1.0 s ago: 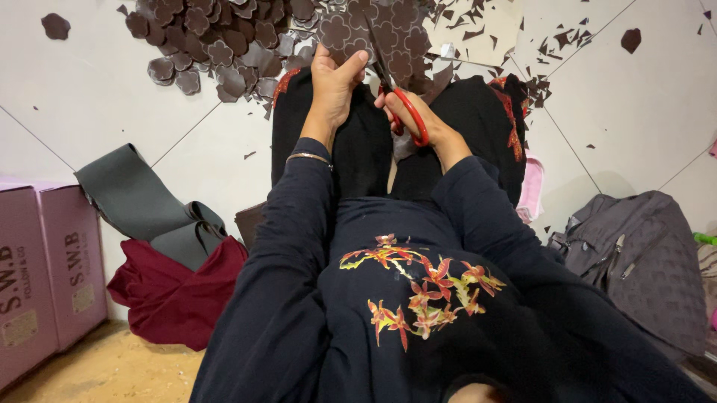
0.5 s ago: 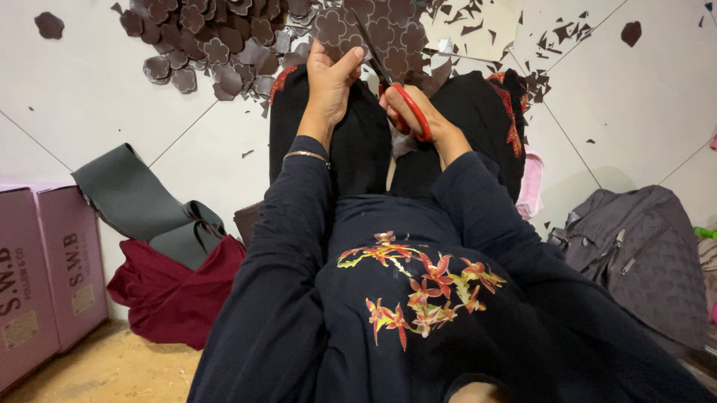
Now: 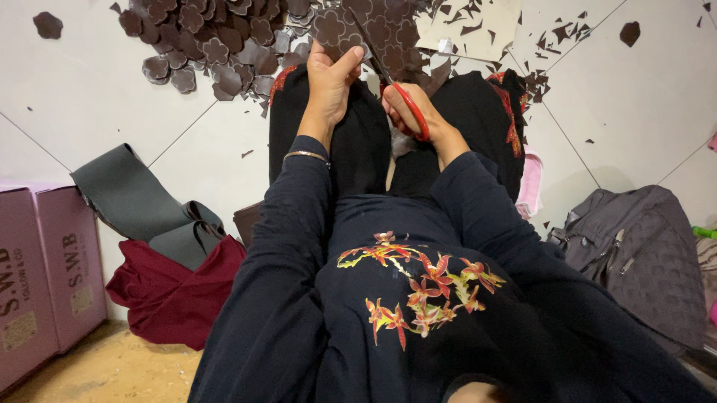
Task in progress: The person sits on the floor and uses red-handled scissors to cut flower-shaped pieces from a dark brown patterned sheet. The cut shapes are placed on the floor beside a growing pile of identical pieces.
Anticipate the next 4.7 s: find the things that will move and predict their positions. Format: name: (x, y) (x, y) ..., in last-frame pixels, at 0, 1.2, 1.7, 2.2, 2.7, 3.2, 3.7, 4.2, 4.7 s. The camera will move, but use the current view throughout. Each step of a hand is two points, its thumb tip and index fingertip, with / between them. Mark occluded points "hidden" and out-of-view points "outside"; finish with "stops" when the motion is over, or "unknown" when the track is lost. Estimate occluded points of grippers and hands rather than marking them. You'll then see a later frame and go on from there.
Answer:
red-handled scissors: (389, 83) (372, 88) (372, 86) (372, 87) (375, 85) (376, 85) (381, 83) (385, 81) (387, 81)
dark brown flower-patterned sheet: (365, 30) outside outside (344, 15) (352, 22) (357, 24) (365, 25) stops
left hand: (358, 49)/(345, 32) (310, 22)/(296, 11) (306, 0)/outside (327, 19)/(327, 3) (329, 36)/outside (335, 35)/outside (346, 37)/outside stops
right hand: (390, 86)/(390, 110) (380, 94)/(368, 114) (384, 93)/(362, 114) (386, 94)/(363, 117) (391, 88)/(363, 116) (384, 92)/(364, 110) (395, 94)/(368, 109) (399, 94)/(375, 108) (400, 95)/(382, 111)

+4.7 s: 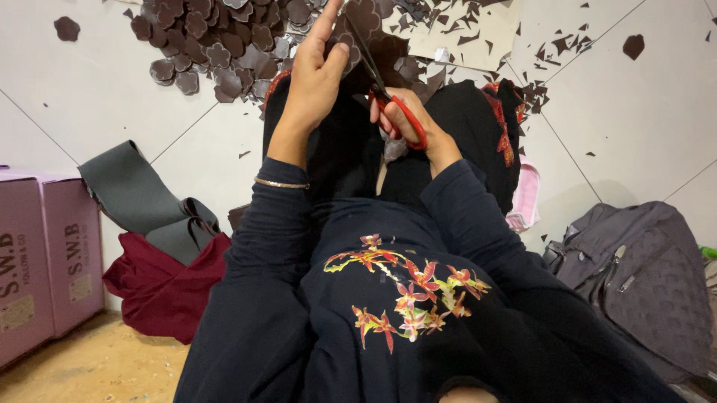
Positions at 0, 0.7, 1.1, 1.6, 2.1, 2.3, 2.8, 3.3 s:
dark brown flower-patterned sheet: (366, 39) (365, 42) (363, 46) (363, 45) (360, 55) (364, 59) (359, 60) (360, 52)
left hand: (342, 50)/outside (341, 48)/outside (344, 58)/outside (342, 55)/outside (347, 59)/(322, 6) (354, 65)/(329, 8) (345, 60)/(317, 8) (351, 56)/(321, 10)

